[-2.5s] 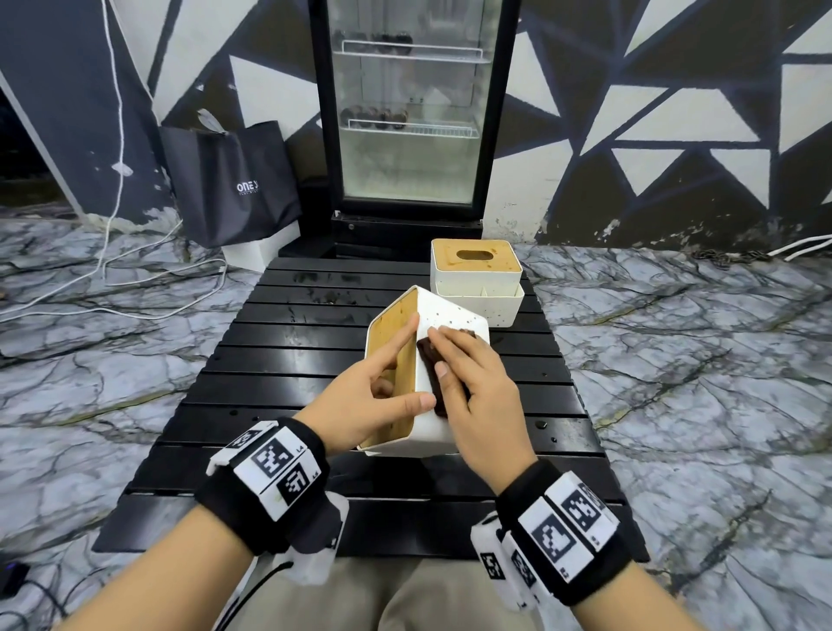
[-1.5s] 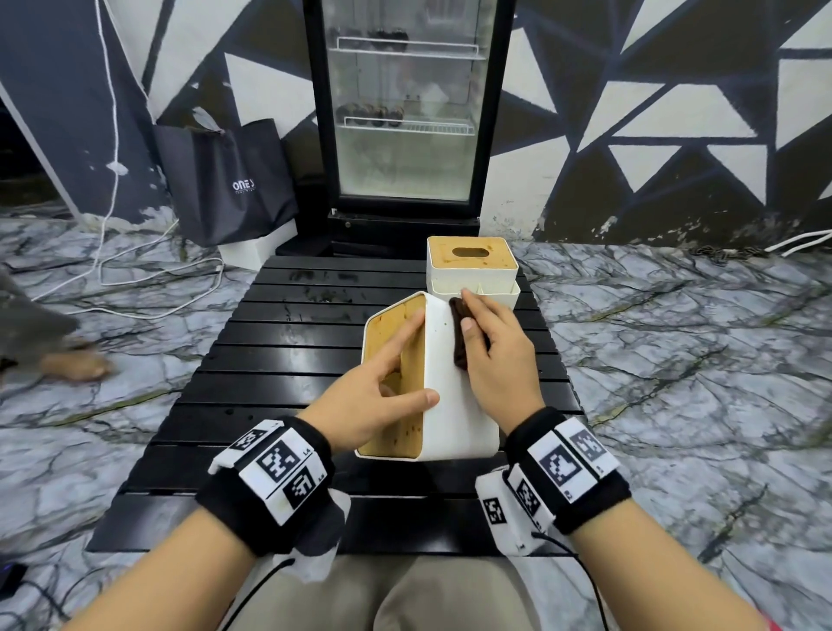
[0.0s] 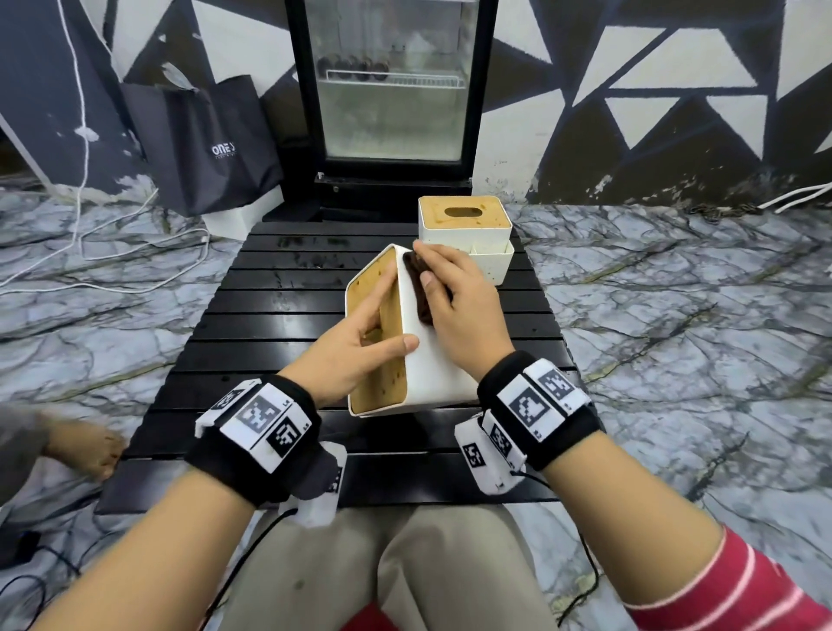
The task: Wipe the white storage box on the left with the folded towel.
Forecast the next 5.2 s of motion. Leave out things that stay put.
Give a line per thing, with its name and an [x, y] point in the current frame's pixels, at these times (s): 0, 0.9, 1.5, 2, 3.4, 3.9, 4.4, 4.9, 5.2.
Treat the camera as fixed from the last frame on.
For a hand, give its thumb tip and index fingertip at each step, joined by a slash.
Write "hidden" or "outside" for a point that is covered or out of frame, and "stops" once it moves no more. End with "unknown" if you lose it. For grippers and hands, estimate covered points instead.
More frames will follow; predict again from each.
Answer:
white storage box with wooden lid: [410, 333] [407, 331] [402, 330] [407, 331] [409, 349] [402, 345] [398, 344] [393, 337] [390, 337]
folded dark brown towel: [419, 285] [446, 347] [430, 328] [441, 324] [455, 292] [457, 325] [457, 345] [424, 342] [441, 341]
left hand: [418, 341]/[397, 260] [414, 330]/[384, 248] [410, 332]/[384, 248] [420, 341]/[392, 258] [403, 384]/[385, 258] [403, 378]/[406, 293] [414, 346]/[377, 265] [414, 347]/[385, 269] [412, 348]/[378, 269]
right hand: [428, 276]/[417, 245] [456, 335]/[443, 303] [437, 316]/[425, 284] [446, 311]/[435, 279] [460, 274]/[443, 251] [461, 307]/[444, 283] [461, 328]/[445, 304] [429, 330]/[414, 304] [442, 326]/[427, 304]

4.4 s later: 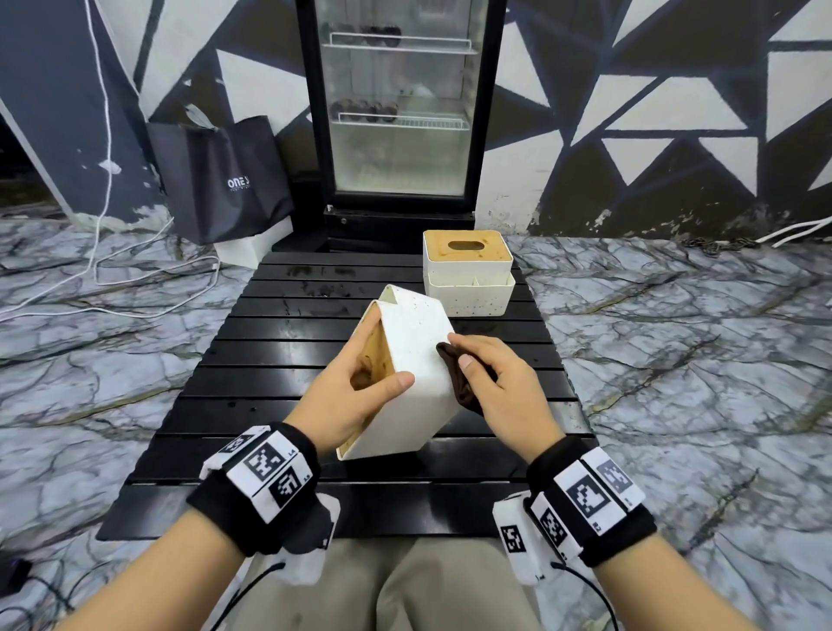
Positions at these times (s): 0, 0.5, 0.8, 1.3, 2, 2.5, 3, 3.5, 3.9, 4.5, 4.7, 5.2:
folded dark brown towel: [459, 375] [427, 371] [443, 371] [424, 366] [427, 344] [430, 339] [429, 339] [423, 339] [421, 397] [442, 356] [437, 370] [444, 345]
left hand: [417, 375]/[383, 297] [418, 376]/[391, 300] [416, 377]/[384, 301] [419, 372]/[384, 298] [431, 386]/[408, 305] [436, 389]/[414, 308] [434, 389]/[411, 306] [426, 390]/[409, 306] [404, 365]/[382, 297] [420, 369]/[391, 301] [414, 371]/[390, 303] [409, 383]/[396, 307]
right hand: [463, 358]/[447, 335] [432, 360]/[418, 334] [444, 356]/[430, 334] [428, 352]/[413, 330] [433, 332]/[420, 307] [435, 325]/[424, 300] [434, 326]/[422, 302] [430, 323]/[416, 300] [430, 385]/[413, 356] [448, 343]/[437, 319] [443, 355]/[429, 330] [454, 330]/[443, 305]

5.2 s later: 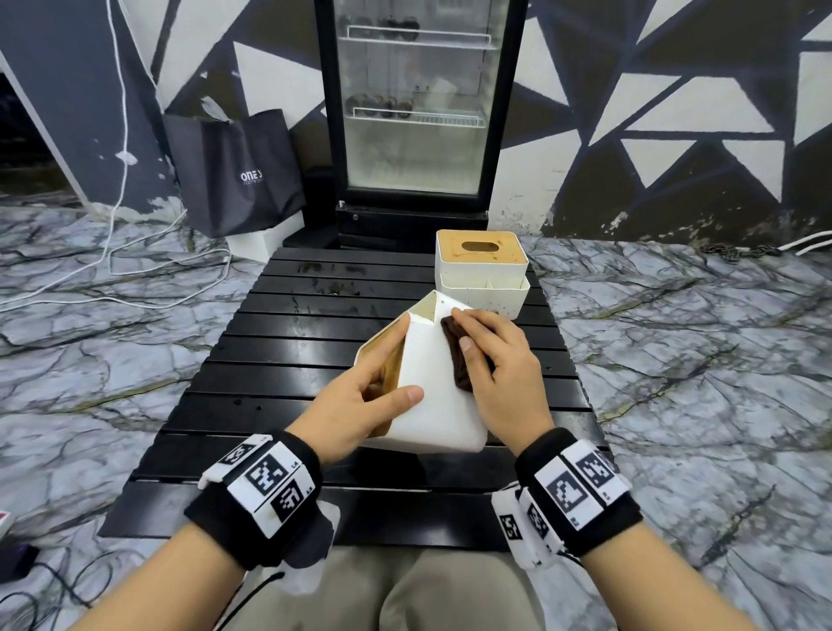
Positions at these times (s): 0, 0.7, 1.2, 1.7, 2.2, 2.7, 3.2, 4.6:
white storage box with wooden lid: [424, 376] [423, 375] [425, 376] [422, 373] [424, 374] [426, 374] [433, 381] [444, 418]
folded dark brown towel: [458, 351] [449, 323] [457, 327] [439, 398] [444, 392] [434, 369] [464, 331] [513, 355]
left hand: [421, 392]/[409, 312] [423, 389]/[406, 313] [425, 388]/[412, 311] [425, 374]/[406, 304] [434, 381]/[416, 305] [439, 379]/[424, 303] [423, 396]/[422, 311] [425, 457]/[415, 356]
right hand: [468, 337]/[457, 310] [455, 310]/[444, 282] [465, 319]/[455, 289] [449, 388]/[433, 355] [454, 377]/[440, 344] [444, 358]/[427, 323] [471, 314]/[457, 286] [518, 331]/[499, 316]

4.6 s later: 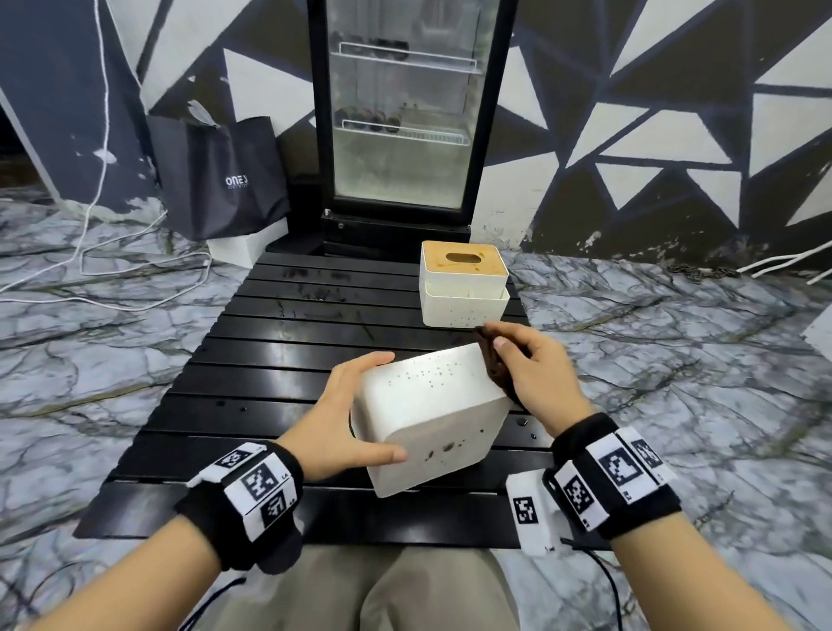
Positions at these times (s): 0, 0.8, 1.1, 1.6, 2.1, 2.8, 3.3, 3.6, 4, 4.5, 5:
white storage box with wooden lid: [429, 416] [431, 415] [431, 415] [426, 417] [424, 414] [425, 412] [427, 408] [428, 406] [430, 405] [431, 395] [434, 396]
folded dark brown towel: [494, 359] [478, 379] [474, 362] [465, 365] [467, 364] [425, 371] [426, 378] [466, 361] [435, 365] [451, 357] [447, 381]
left hand: [410, 453]/[402, 357] [419, 436]/[412, 361] [418, 436]/[411, 361] [419, 435]/[409, 360] [421, 433]/[410, 360] [429, 433]/[409, 360] [431, 434]/[412, 361] [435, 434]/[414, 363] [439, 432]/[414, 362] [459, 431]/[425, 361] [442, 414]/[429, 351]
right hand: [498, 337]/[481, 322] [485, 363]/[466, 340] [478, 346]/[461, 329] [465, 350]/[448, 332] [470, 351]/[454, 331] [431, 366]/[418, 344] [430, 369]/[412, 348] [467, 344]/[451, 326] [437, 363]/[421, 342] [448, 351]/[438, 342] [441, 378]/[426, 366]

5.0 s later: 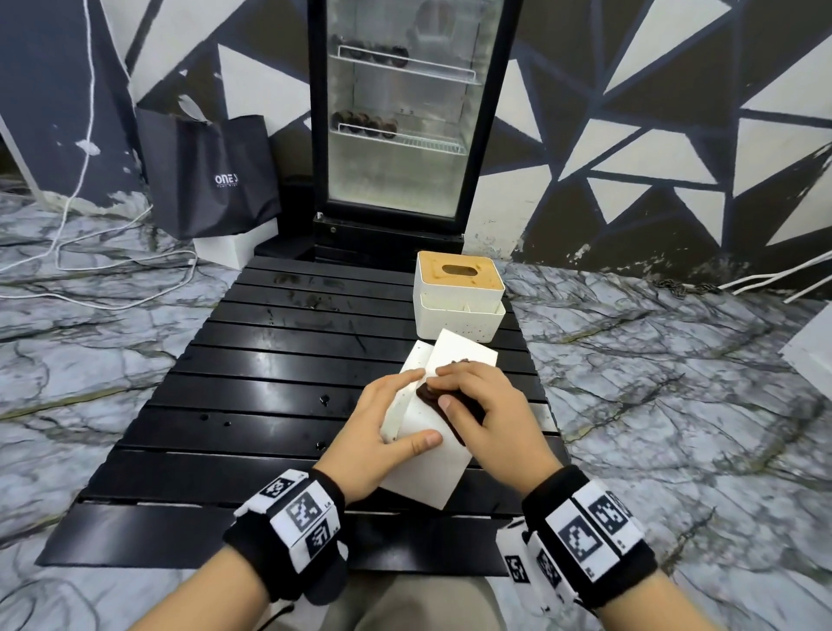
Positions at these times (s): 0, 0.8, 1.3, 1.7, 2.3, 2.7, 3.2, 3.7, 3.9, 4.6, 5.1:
white storage box with wooden lid: [433, 419] [432, 423] [425, 423] [431, 421] [429, 425] [432, 429] [447, 428] [410, 402] [403, 401] [390, 396] [398, 400]
folded dark brown towel: [447, 403] [443, 412] [454, 390] [467, 353] [451, 392] [445, 427] [519, 412] [414, 402] [397, 401] [412, 358] [428, 351]
left hand: [442, 440]/[428, 372] [436, 438]/[431, 370] [429, 439]/[427, 372] [430, 439]/[428, 373] [434, 446]/[426, 375] [436, 446]/[432, 375] [489, 455]/[457, 368] [406, 392]/[386, 336] [400, 376]/[387, 364] [396, 376]/[388, 351] [402, 378]/[391, 351]
right hand: [441, 401]/[425, 387] [434, 404]/[415, 390] [448, 382]/[429, 369] [460, 341]/[444, 330] [447, 389]/[430, 365] [441, 411]/[418, 394] [529, 395]/[512, 374] [427, 388]/[422, 360] [407, 395]/[405, 351] [424, 358]/[428, 324] [436, 347]/[442, 317]

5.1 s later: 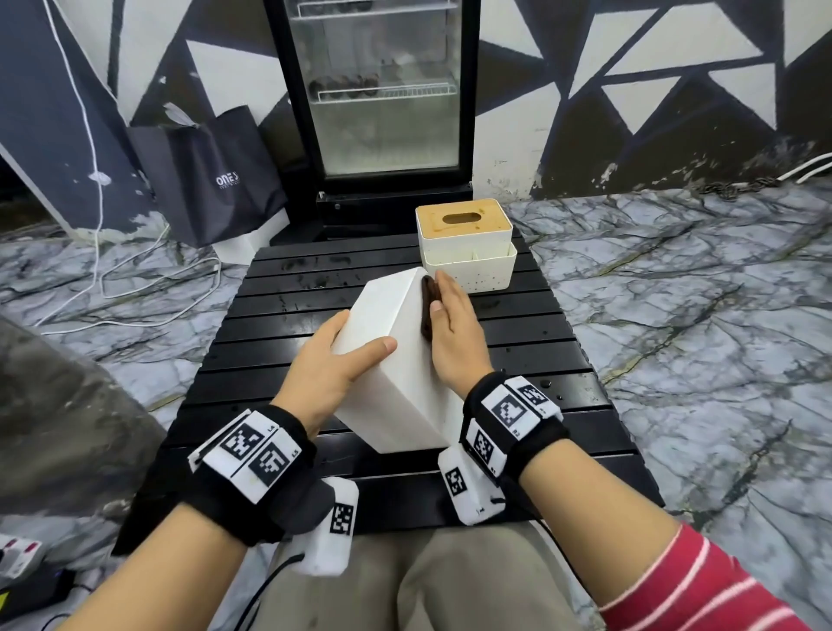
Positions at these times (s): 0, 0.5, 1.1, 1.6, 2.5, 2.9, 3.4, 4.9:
white storage box with wooden lid: [398, 362] [394, 362] [397, 364] [394, 364] [400, 364] [395, 364] [398, 365] [433, 391]
folded dark brown towel: [429, 307] [433, 346] [436, 384] [428, 382] [412, 362] [425, 322] [420, 327] [434, 355]
left hand: [393, 339]/[385, 314] [382, 338]/[377, 316] [382, 339]/[378, 326] [377, 336]/[375, 327] [390, 340]/[388, 324] [390, 341]/[386, 317] [396, 344]/[390, 316] [464, 409]/[433, 330]
right hand: [435, 302]/[439, 269] [441, 340]/[441, 305] [445, 382]/[446, 345] [436, 378]/[437, 339] [415, 358]/[420, 313] [433, 320]/[438, 286] [427, 321]/[434, 283] [428, 345]/[411, 322]

